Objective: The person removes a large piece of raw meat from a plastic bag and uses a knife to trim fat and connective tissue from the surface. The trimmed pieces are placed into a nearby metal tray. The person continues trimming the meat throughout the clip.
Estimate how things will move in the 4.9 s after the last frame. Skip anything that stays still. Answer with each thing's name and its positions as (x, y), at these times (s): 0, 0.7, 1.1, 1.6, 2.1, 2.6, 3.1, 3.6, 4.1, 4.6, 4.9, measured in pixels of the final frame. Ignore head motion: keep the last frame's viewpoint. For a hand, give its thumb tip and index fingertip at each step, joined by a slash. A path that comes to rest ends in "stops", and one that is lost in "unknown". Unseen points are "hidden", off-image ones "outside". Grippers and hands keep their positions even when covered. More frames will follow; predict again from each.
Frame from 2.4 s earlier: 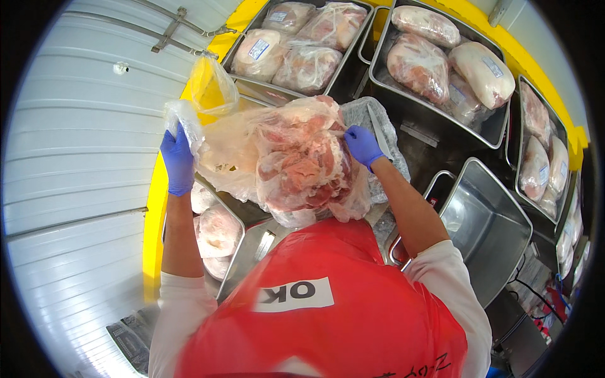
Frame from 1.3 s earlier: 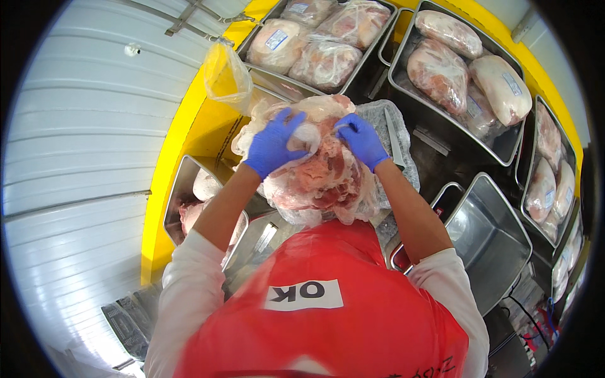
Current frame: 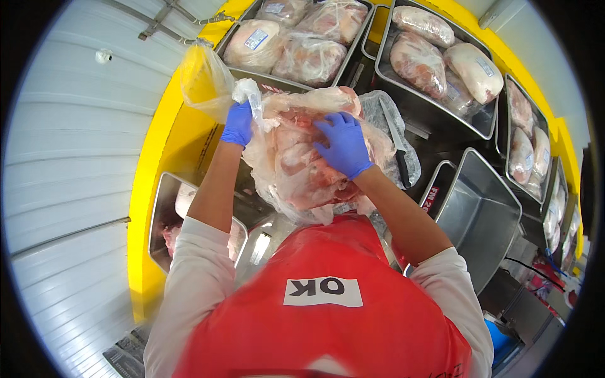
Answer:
clear plastic meat bag: (265, 146) (262, 153) (265, 159) (285, 152) (286, 143) (282, 146) (277, 140) (261, 144) (263, 169) (279, 146) (281, 142)
black-handled knife: (397, 144) (397, 144) (397, 144) (397, 144) (397, 144) (397, 144) (397, 144) (397, 144) (404, 158) (408, 169) (422, 193)
left hand: (250, 96)/(254, 90) (254, 71)/(264, 69) (271, 106)/(272, 89) (300, 129)/(296, 109) (277, 122)/(280, 127) (267, 131)/(276, 131) (282, 98)/(281, 91) (257, 111)/(259, 110) (251, 152)/(254, 152) (283, 108)/(285, 105) (281, 106)/(284, 103)
right hand: (320, 143)/(318, 125) (303, 140)/(310, 136) (319, 116)/(317, 120) (303, 116)/(307, 113) (334, 182)/(372, 148) (349, 166)/(364, 131) (359, 197)/(359, 200) (364, 165)/(367, 166) (404, 145)/(411, 140) (405, 178)/(413, 175) (423, 237)/(432, 227)

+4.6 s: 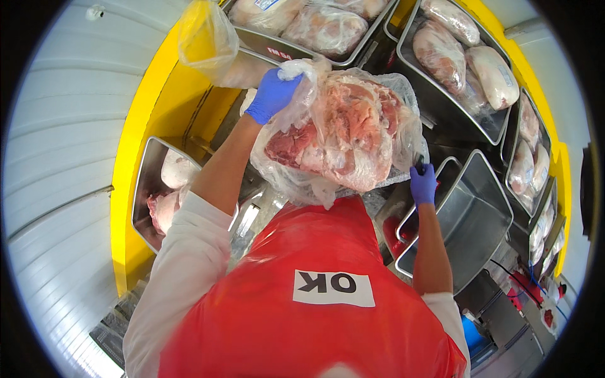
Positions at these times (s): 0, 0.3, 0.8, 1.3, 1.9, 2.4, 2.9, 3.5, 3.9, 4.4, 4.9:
clear plastic meat bag: (288, 118) (290, 113) (302, 105) (302, 104) (301, 98) (297, 95) (301, 97) (296, 98) (283, 100) (306, 78) (284, 95)
black-handled knife: (419, 161) (437, 190) (382, 203) (367, 181) (383, 182) (398, 205) (380, 178) (388, 171) (375, 168) (388, 200) (388, 176)
left hand: (299, 75)/(301, 73) (296, 73)/(298, 71) (299, 75)/(299, 68) (298, 84)/(298, 74) (285, 75)/(289, 73) (280, 68)/(284, 67) (282, 71)/(287, 72) (277, 77)/(283, 74) (267, 76)/(272, 76) (295, 31)/(299, 34) (266, 59)/(272, 56)
right hand: (412, 169)/(419, 166) (427, 234)/(437, 225) (397, 255)/(401, 231) (388, 235)/(386, 196) (396, 215)/(396, 197) (414, 251)/(415, 226) (408, 227)/(405, 197) (408, 209)/(405, 184) (389, 202)/(390, 180) (397, 245)/(407, 223) (409, 227)/(411, 199)

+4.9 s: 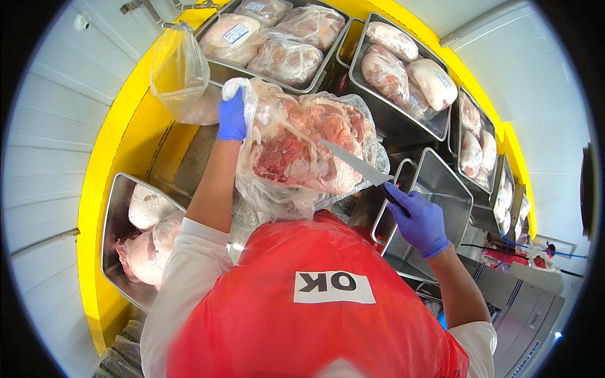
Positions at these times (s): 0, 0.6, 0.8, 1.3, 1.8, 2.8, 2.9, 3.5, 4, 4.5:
clear plastic meat bag: (257, 121) (260, 146) (253, 122) (251, 122) (248, 123) (244, 130) (244, 128) (244, 130) (264, 133) (269, 139)
black-handled knife: (367, 172) (366, 192) (370, 196) (375, 197) (376, 182) (352, 144) (354, 154) (357, 175) (354, 182) (345, 178)
left hand: (241, 87)/(245, 84) (299, 125)/(315, 110) (302, 146)/(314, 132) (303, 129)/(300, 123) (298, 122)/(296, 117) (290, 130)/(288, 122) (289, 130)/(287, 121) (278, 118)/(275, 107) (266, 110)/(267, 107) (271, 113)/(270, 109)
right hand: (394, 208)/(390, 186) (393, 225)/(392, 205) (395, 230)/(396, 210) (396, 234)/(398, 213) (397, 219)/(397, 199) (387, 168)/(377, 148) (389, 182)/(379, 159) (375, 205)/(373, 183) (370, 215)/(372, 193) (355, 208)/(358, 186)

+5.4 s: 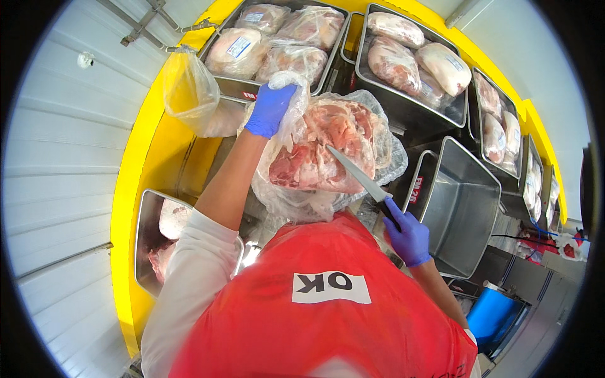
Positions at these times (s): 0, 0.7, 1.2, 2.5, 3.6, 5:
clear plastic meat bag: (282, 128) (261, 168) (254, 145) (267, 145) (261, 145) (274, 136)
black-handled knife: (365, 183) (365, 183) (372, 196) (357, 159) (350, 186) (347, 188)
left hand: (294, 84)/(295, 82) (284, 146)/(281, 129) (301, 132)/(297, 128) (263, 133)/(261, 132) (258, 137)/(258, 135) (287, 112)/(276, 114)
right hand: (385, 221)/(388, 199) (382, 217)/(385, 202) (391, 231)/(397, 209) (392, 178)/(386, 166) (367, 221)/(368, 198) (360, 224)/(364, 205)

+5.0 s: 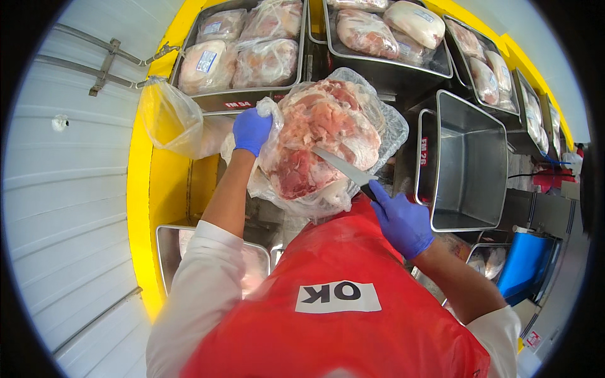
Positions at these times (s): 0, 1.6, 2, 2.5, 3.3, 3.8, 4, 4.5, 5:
clear plastic meat bag: (265, 140) (277, 172) (281, 172) (266, 164) (276, 165) (270, 161) (230, 157) (206, 133) (172, 104)
black-handled knife: (352, 173) (365, 149) (356, 163) (361, 164) (383, 177) (378, 174) (386, 175) (374, 168) (407, 142)
left hand: (270, 112)/(260, 117) (294, 147)/(288, 140) (289, 152)/(280, 141) (262, 142)/(265, 139) (290, 140)/(283, 139) (265, 141)/(270, 139) (192, 133)/(202, 127) (138, 84)/(144, 78) unknown
right hand: (375, 205)/(375, 185) (392, 176)/(383, 154) (379, 193)/(376, 171) (385, 190)/(382, 171) (413, 208)/(412, 185) (405, 204)/(401, 179) (410, 205)/(407, 182) (410, 198)/(406, 172) (419, 174)/(420, 161)

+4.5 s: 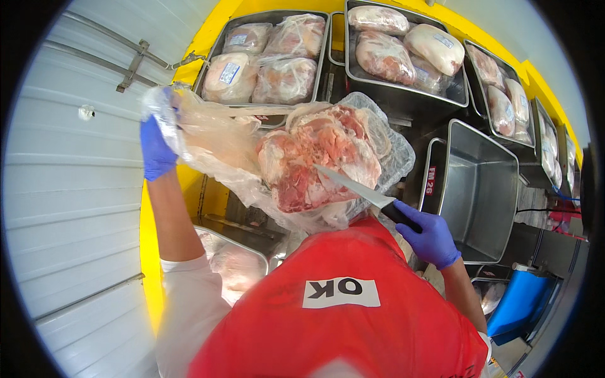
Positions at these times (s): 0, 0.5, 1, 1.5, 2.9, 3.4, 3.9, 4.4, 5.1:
clear plastic meat bag: (219, 146) (191, 117) (189, 99) (198, 131) (275, 140) stops
black-handled knife: (369, 196) (409, 172) (386, 128) (367, 74) (368, 102) (347, 89) (368, 131) (386, 116) (385, 113)
left hand: (161, 97)/(167, 91) (93, 44)/(98, 35) unknown
right hand: (400, 228)/(400, 202) (416, 204)/(421, 191) (385, 160)/(387, 157) (360, 103)/(359, 101) (405, 107)/(393, 99) (366, 82)/(362, 83) (394, 156)/(383, 137) (423, 137)/(411, 123) (413, 125)/(404, 115)

